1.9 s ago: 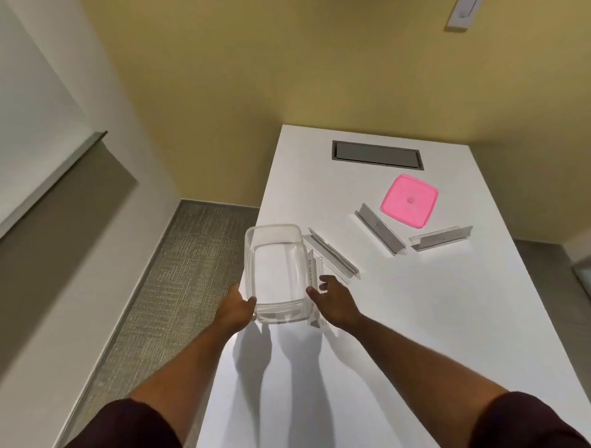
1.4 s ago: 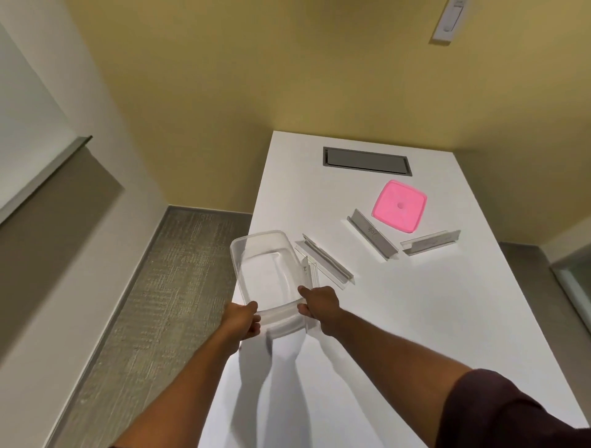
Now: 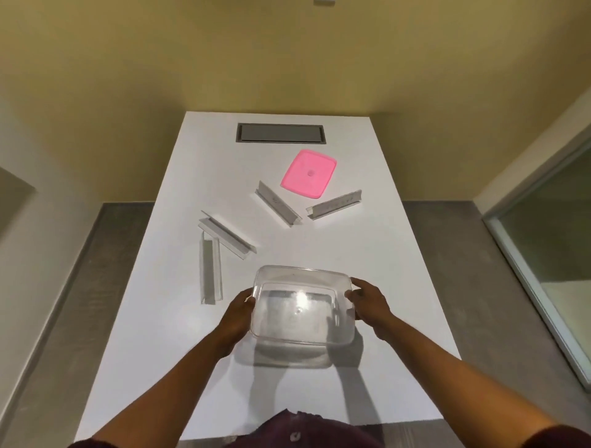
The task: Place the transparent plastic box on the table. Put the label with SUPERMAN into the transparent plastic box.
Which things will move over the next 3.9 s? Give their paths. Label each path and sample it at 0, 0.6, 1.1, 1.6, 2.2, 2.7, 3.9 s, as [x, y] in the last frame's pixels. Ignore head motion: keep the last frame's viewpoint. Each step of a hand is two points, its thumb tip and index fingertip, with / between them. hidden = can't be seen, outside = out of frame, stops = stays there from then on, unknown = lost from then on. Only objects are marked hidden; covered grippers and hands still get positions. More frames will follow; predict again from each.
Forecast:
transparent plastic box: [302, 306] [299, 324] [294, 328] stops
SUPERMAN label in clear holder: [210, 268] [210, 268] [210, 268] [210, 268] [208, 273] [207, 271] [303, 309]
left hand: [252, 298]/[260, 291] [251, 324]/[258, 317] [229, 323]/[234, 322] [186, 302]/[190, 306] [191, 295]/[194, 297] [184, 285]/[190, 290] [273, 307]/[274, 292]
right hand: [348, 294]/[347, 282] [343, 304]/[341, 302] [330, 283]/[338, 279] [223, 257]/[225, 255] [191, 243]/[198, 234] [214, 238]/[207, 230] [339, 306]/[334, 294]

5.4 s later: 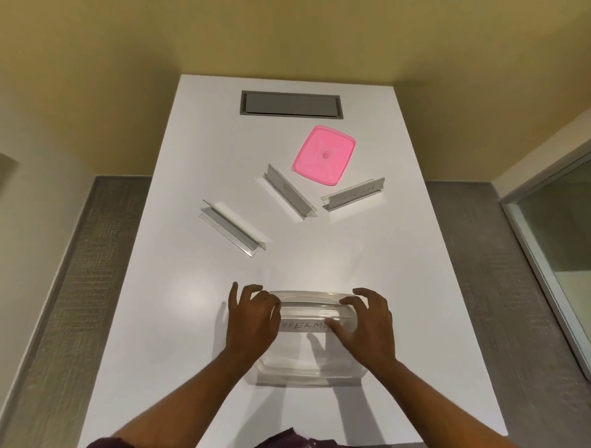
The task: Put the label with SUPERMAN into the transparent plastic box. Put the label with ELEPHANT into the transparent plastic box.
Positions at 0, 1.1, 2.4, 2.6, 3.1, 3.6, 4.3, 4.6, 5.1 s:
ELEPHANT label in clear holder: [233, 228] [238, 232] [299, 305] [305, 319] [309, 343] [304, 354] stops
left hand: [274, 310]/[276, 309] [212, 206]/[208, 202] [257, 326]/[257, 299] [263, 337]/[261, 311] [276, 353]/[273, 333] [256, 347]/[263, 350] [265, 347]/[274, 333] [278, 320]/[277, 303] [263, 210]/[243, 196]
right hand: [329, 321]/[343, 304] [259, 244]/[267, 238] [339, 309]/[339, 294] [348, 326]/[346, 311] [350, 348]/[341, 328] [347, 360]/[344, 345] [338, 370]/[339, 344] [325, 322]/[340, 327] [321, 217]/[317, 220]

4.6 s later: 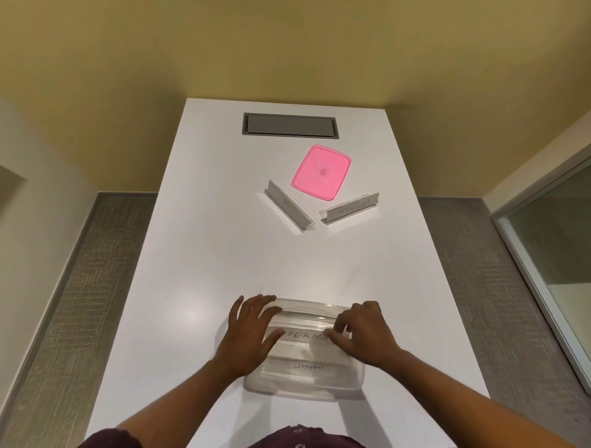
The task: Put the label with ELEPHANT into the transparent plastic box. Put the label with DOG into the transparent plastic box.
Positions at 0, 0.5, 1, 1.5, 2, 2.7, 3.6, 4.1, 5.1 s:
DOG label in clear holder: [290, 206] [290, 206] [286, 203] [281, 216] [285, 248] [310, 318] [305, 332] stops
left hand: [281, 327]/[279, 311] [265, 223]/[246, 210] [280, 208]/[264, 205] [290, 227]/[285, 231] [274, 267]/[269, 249] [288, 326]/[297, 302] [255, 346]/[276, 324] [250, 348]/[270, 323] [322, 234]/[312, 227]
right hand: [326, 329]/[340, 334] [320, 229]/[317, 233] [303, 218]/[302, 219] [286, 247]/[284, 243] [307, 258]/[312, 248] [333, 317]/[328, 302] [329, 328]/[323, 318] [324, 327]/[321, 320] [375, 216]/[377, 215]

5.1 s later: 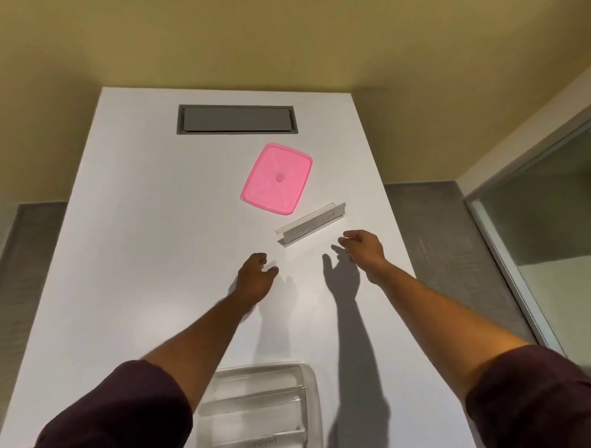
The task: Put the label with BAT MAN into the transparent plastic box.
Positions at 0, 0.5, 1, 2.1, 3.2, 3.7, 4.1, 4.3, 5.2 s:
transparent plastic box: [257, 414] [257, 414] [257, 414] [257, 414] [257, 414] [257, 414] [257, 414] [257, 414] [259, 402]
BAT MAN label in clear holder: [311, 224] [313, 223] [310, 236] [247, 344] [258, 440] [254, 441] [256, 442] [255, 444] [246, 426]
left hand: [276, 269]/[266, 258] [304, 243]/[296, 236] [290, 248]/[258, 226] [215, 372]/[214, 327] outside/[221, 429] outside/[214, 438] outside/[217, 437] outside/[226, 430] [178, 415]/outside
right hand: [340, 240]/[344, 236] [336, 216]/[342, 206] [354, 240]/[359, 240] [270, 367]/[258, 313] outside/[283, 414] [294, 447]/[287, 426] [298, 440]/[288, 424] [289, 447]/[281, 416] [314, 393]/[325, 419]

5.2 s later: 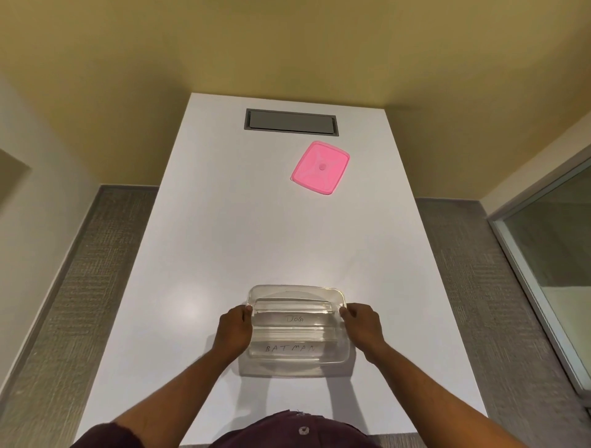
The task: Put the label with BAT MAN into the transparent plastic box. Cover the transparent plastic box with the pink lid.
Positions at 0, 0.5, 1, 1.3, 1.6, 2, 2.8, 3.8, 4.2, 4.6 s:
transparent plastic box: [297, 326] [292, 313] [292, 320] stops
pink plastic lid: [321, 167] [321, 167] [321, 167] [321, 167] [321, 166] [320, 173] [298, 189] [294, 279] [294, 315] [292, 318]
left hand: [246, 305]/[247, 325] [243, 290]/[241, 311] [249, 229]/[250, 246] [283, 185]/[283, 196] [296, 163]/[288, 169] [299, 166]/[296, 181] [273, 175]/[263, 175] [248, 272]/[247, 260] [253, 306]/[243, 288] [255, 309]/[238, 289]
right hand: [345, 311]/[354, 324] [335, 293]/[346, 308] [340, 220]/[339, 231] [331, 181]/[336, 185] [333, 173]/[338, 179] [339, 195]/[335, 189] [323, 221]/[312, 219] [338, 272]/[340, 266] [334, 309]/[344, 300] [329, 312]/[342, 308]

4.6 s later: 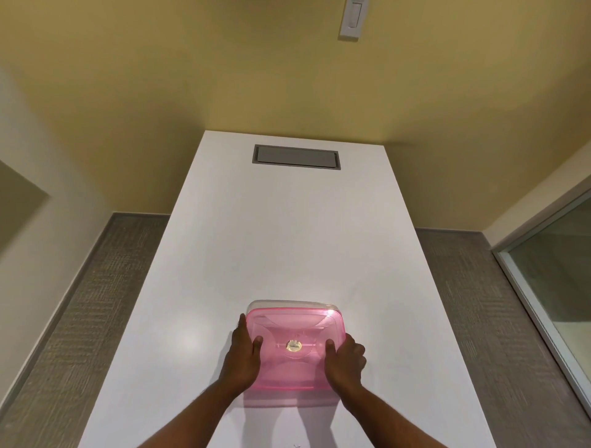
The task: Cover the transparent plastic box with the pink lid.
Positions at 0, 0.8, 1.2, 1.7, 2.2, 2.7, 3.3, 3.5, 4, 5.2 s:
transparent plastic box: [294, 347] [294, 347] [294, 347] [294, 347] [294, 347] [294, 347] [294, 347] [294, 347] [297, 355] [297, 255]
pink plastic lid: [294, 347] [293, 340] [293, 339] [292, 338] [293, 341] [294, 340] [293, 339] [294, 340] [294, 340] [297, 238]
left hand: [258, 336]/[242, 316] [248, 316]/[243, 326] [249, 302]/[246, 319] [247, 303]/[249, 321] [249, 304]/[247, 323] [249, 303]/[247, 322] [247, 313]/[243, 331] [247, 324]/[243, 345] [249, 325]/[245, 342] [261, 223]/[262, 231]
right hand: [332, 342]/[344, 338] [338, 330]/[342, 335] [343, 305]/[340, 325] [341, 310]/[342, 324] [350, 328]/[350, 333] [321, 290]/[326, 310] [339, 302]/[341, 317] [343, 323]/[340, 346] [343, 322]/[343, 341] [332, 229]/[328, 238]

